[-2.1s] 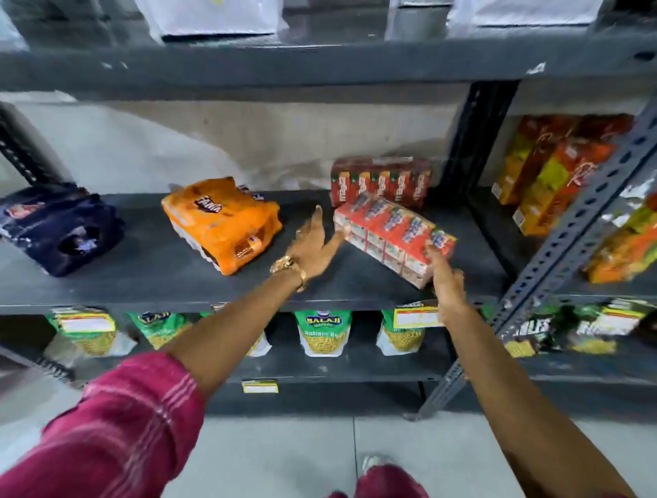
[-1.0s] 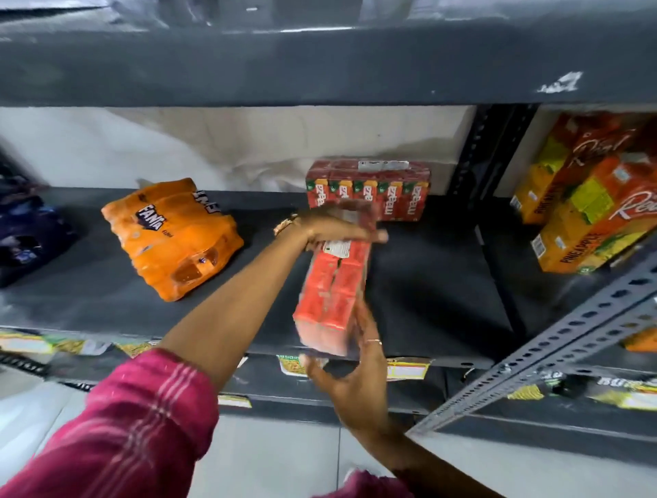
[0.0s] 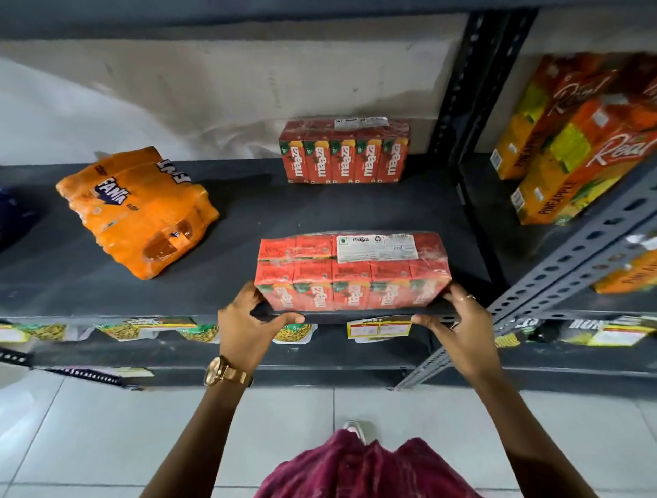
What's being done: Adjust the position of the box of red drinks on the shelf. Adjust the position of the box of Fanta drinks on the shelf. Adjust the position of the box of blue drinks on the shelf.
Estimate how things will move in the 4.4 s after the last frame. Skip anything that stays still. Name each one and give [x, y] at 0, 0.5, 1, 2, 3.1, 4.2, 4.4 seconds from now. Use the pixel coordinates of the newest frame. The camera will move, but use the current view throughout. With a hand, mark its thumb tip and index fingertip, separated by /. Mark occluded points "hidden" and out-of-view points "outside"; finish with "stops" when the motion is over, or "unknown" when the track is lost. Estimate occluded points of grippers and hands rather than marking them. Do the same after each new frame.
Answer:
red Maaza juice carton multipack: [352, 272] [371, 281] [447, 271] [447, 271] [447, 271] [447, 271] hidden
orange Fanta bottle multipack: [138, 211] [138, 211] [138, 214] [105, 218] [172, 255] [200, 255] [200, 255]
blue Thums Up bottle multipack: [12, 218] [12, 218] [12, 218] [12, 218] [12, 218] [38, 215] [24, 217]
left hand: [304, 318]/[279, 289] [294, 317]/[275, 291] [113, 161]/[91, 150] outside/[83, 200] [102, 315]/[65, 281] outside outside
right hand: [411, 319]/[432, 287] [416, 315]/[430, 295] [111, 263]/[134, 258] [30, 285]/[77, 268] [182, 317]/[209, 286] outside outside

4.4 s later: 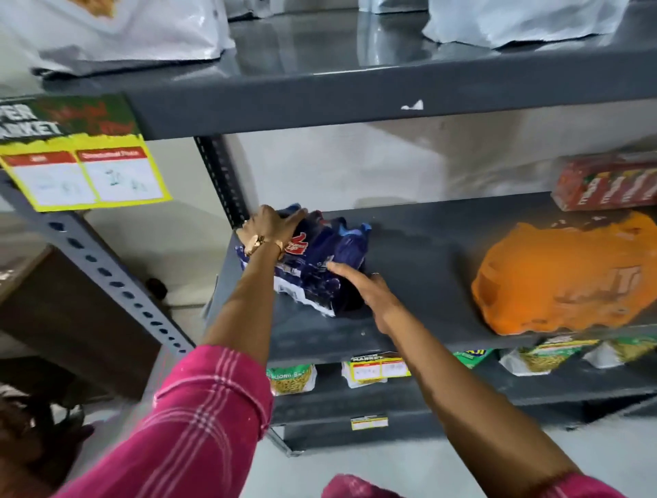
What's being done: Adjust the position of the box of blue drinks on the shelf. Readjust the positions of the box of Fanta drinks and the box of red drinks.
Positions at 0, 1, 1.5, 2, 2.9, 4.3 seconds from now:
orange Fanta bottle multipack: [570, 275] [570, 275] [570, 275] [570, 275] [570, 275] [517, 281]
blue Thums Up bottle multipack: [306, 261] [343, 262] [343, 288] [331, 293] [325, 292] [205, 314]
left hand: [307, 207]/[276, 225] [265, 259]/[280, 257] [308, 359]/[269, 318] [289, 354]/[256, 325] [277, 355]/[248, 327] [494, 335]/[477, 326]
right hand: [329, 267]/[332, 271] [355, 295]/[393, 270] [373, 366]/[382, 321] [363, 353]/[377, 326] [365, 353]/[381, 327] [594, 330]/[589, 315]

